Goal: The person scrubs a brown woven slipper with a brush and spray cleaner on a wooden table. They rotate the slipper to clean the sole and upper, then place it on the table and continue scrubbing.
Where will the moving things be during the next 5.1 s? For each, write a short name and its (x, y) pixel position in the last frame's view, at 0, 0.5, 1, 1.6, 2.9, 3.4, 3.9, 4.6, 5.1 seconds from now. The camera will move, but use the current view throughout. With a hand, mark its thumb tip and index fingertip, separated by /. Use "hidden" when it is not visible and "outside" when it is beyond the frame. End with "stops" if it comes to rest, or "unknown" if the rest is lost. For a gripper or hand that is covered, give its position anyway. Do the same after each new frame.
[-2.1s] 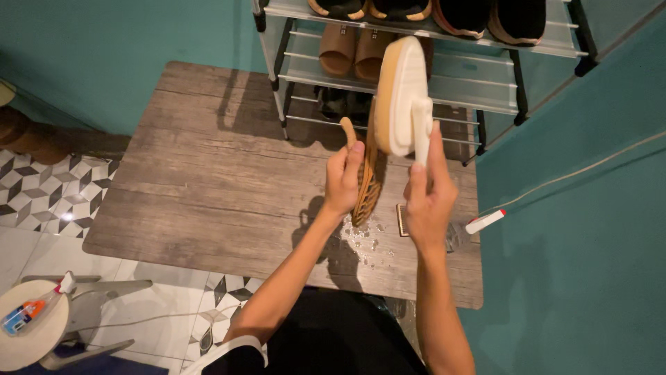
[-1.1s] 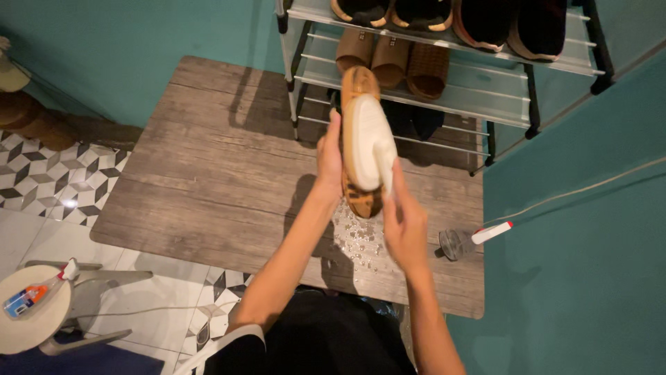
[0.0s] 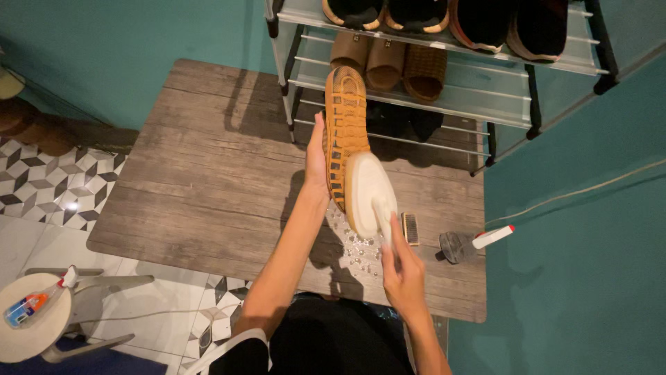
brown woven slipper: (347, 139) (372, 170) (345, 129) (342, 125) (354, 136) (352, 146) (344, 144) (347, 152) (346, 141)
white sponge brush with handle: (373, 198) (411, 109) (385, 192) (382, 169) (382, 153) (369, 154) (363, 146) (366, 139) (370, 136)
left hand: (319, 115)/(353, 116) (353, 130)/(386, 136) (314, 100)/(349, 99) (311, 96)/(345, 93) (330, 112)/(362, 113) (330, 123)/(351, 126) (323, 120)/(346, 122) (329, 125)/(349, 132) (319, 111)/(354, 112)
right hand: (384, 246)/(396, 214) (420, 160)/(437, 125) (398, 241)/(412, 208) (393, 219)/(407, 186) (400, 203)/(412, 170) (391, 201)/(400, 167) (384, 194)/(393, 159) (381, 191)/(393, 157) (386, 184)/(399, 149)

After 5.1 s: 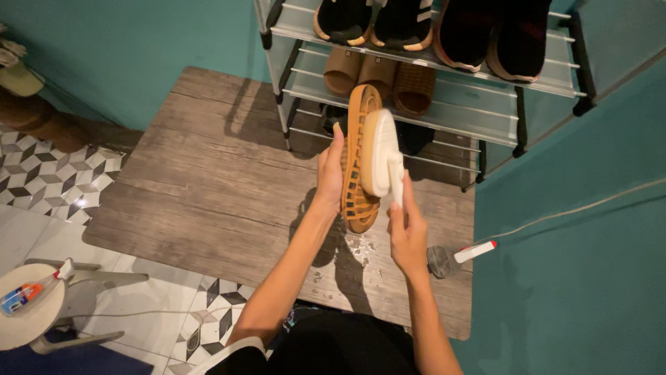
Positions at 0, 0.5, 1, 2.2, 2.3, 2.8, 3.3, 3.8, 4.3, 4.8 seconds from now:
brown woven slipper: (358, 159) (372, 166) (350, 126) (364, 131) (364, 135) (387, 174) (374, 165) (384, 177) (369, 161) (346, 136)
white sponge brush with handle: (382, 156) (406, 126) (388, 180) (384, 188) (379, 201) (407, 140) (390, 159) (416, 113) (398, 146) (382, 206)
left hand: (335, 129)/(368, 132) (347, 128)/(390, 143) (317, 99)/(353, 100) (336, 116)/(368, 121) (335, 116)/(364, 124) (372, 144)/(393, 153) (357, 140)/(377, 148) (369, 148)/(391, 156) (343, 131)/(375, 142) (310, 110)/(343, 110)
right hand: (394, 203)/(409, 170) (415, 177)/(431, 144) (399, 231)/(414, 200) (397, 239)/(412, 205) (394, 250)/(408, 217) (419, 190)/(437, 157) (403, 209)/(419, 177) (425, 167)/(440, 135) (410, 194)/(421, 163) (392, 257)/(407, 227)

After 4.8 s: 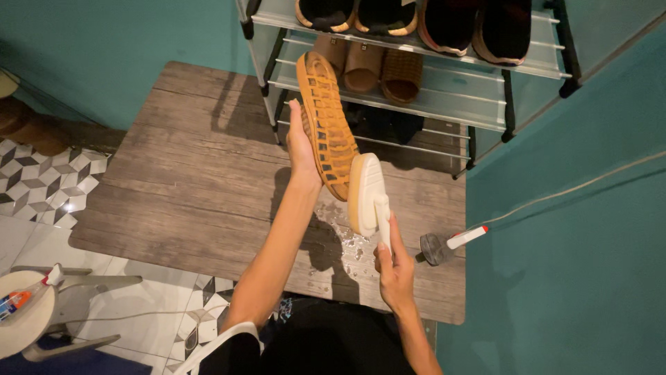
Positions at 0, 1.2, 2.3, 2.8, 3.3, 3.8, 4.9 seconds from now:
brown woven slipper: (328, 127) (366, 181) (369, 229) (363, 222) (337, 201) (338, 184) (334, 179)
white sponge brush with handle: (368, 197) (399, 137) (429, 247) (413, 262) (386, 223) (388, 221) (397, 227)
left hand: (290, 102)/(324, 101) (343, 152)/(371, 163) (380, 217)/(377, 213) (374, 219)/(367, 216) (338, 205)/(338, 200) (330, 200)/(327, 191) (308, 185)/(320, 167)
right hand: (380, 247)/(394, 216) (413, 171)/(417, 146) (429, 283)/(429, 266) (409, 293)/(401, 296) (382, 238)/(390, 237) (378, 232)/(399, 223) (362, 161)/(359, 163)

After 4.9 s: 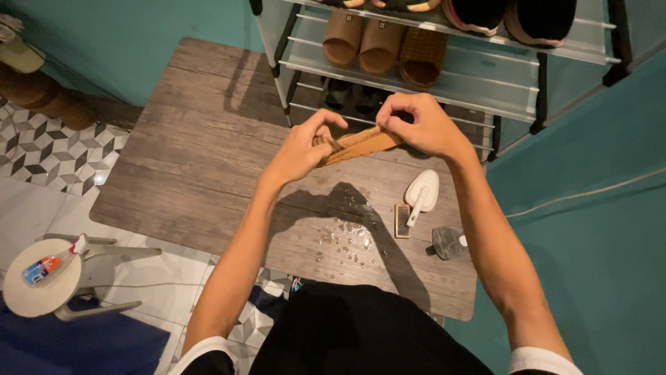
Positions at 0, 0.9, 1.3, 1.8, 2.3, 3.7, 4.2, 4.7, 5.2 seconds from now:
brown woven slipper: (354, 144) (358, 148) (355, 143) (346, 138) (350, 129) (371, 123) (369, 125) (369, 125) (376, 123)
left hand: (325, 150)/(339, 130) (324, 153)/(342, 146) (316, 149)/(330, 140) (303, 136)/(319, 129) (304, 123)/(319, 116) (369, 140)/(355, 116) (366, 140)/(349, 123) (365, 140)/(353, 108) (376, 132)/(378, 102)
right hand: (386, 125)/(382, 127) (413, 123)/(411, 124) (402, 143)/(395, 133) (390, 150)/(384, 133) (396, 154)/(398, 122) (388, 133)/(388, 107) (384, 133)/(388, 108) (379, 131)/(376, 105) (382, 131)/(378, 108)

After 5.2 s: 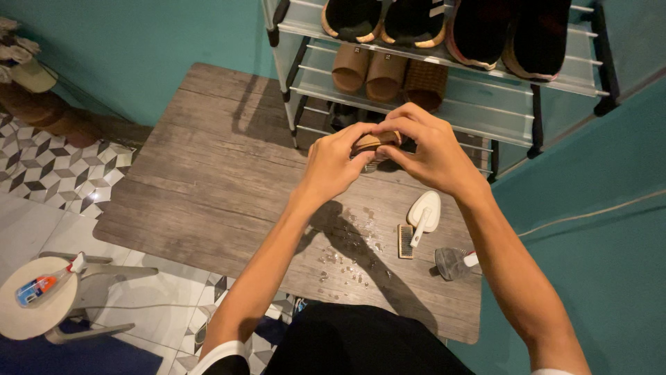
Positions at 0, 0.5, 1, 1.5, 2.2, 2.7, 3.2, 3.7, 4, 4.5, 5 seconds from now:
brown woven slipper: (375, 143) (348, 137) (333, 143) (322, 130) (337, 141) (329, 133) (331, 130) (332, 130) (334, 132) (334, 125) (335, 123)
left hand: (375, 152)/(377, 124) (351, 137)/(343, 113) (329, 143)/(324, 118) (318, 141)/(309, 115) (319, 142)/(314, 115) (325, 137)/(316, 112) (326, 135)/(316, 108) (308, 126)/(298, 99) (307, 127)/(300, 99) (326, 126)/(310, 98) (331, 126)/(317, 103)
right hand: (380, 151)/(377, 129) (408, 128)/(409, 123) (376, 128)/(371, 105) (345, 142)/(342, 117) (358, 133)/(353, 128) (355, 143)/(357, 120) (342, 143)/(351, 113) (366, 133)/(364, 125) (368, 135)/(364, 133) (346, 137)/(359, 108) (351, 132)/(363, 113)

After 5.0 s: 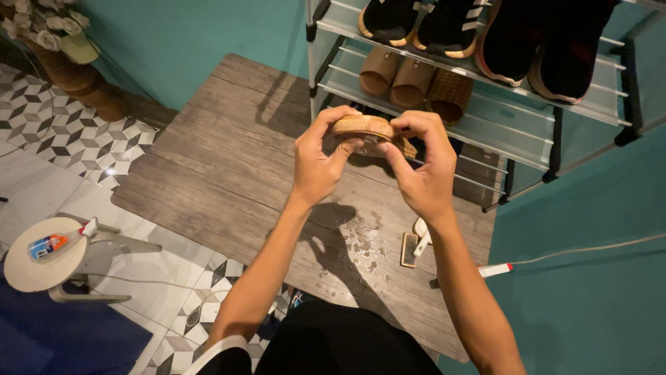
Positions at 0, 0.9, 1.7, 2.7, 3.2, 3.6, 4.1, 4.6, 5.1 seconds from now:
brown woven slipper: (368, 135) (389, 157) (428, 191) (442, 198) (456, 193) (482, 158) (462, 174) (442, 215) (425, 255)
clear spray bottle with white and red nozzle: (482, 273) (482, 273) (482, 273) (482, 273) (482, 273) (482, 273) (482, 273) (445, 279) (451, 298)
left hand: (364, 138)/(354, 114) (352, 160)/(354, 147) (406, 225)/(413, 201) (419, 221)/(426, 209) (431, 212)/(441, 202) (461, 176)/(468, 169) (442, 189)/(450, 184) (413, 236)/(423, 226) (401, 268)/(407, 258)
right hand: (382, 146)/(396, 129) (402, 189)/(409, 172) (434, 222)/(450, 201) (469, 210)/(483, 199) (453, 247)/(466, 238) (459, 268)/(472, 260) (458, 301)/(471, 294) (419, 282)/(458, 285) (430, 305)/(460, 308)

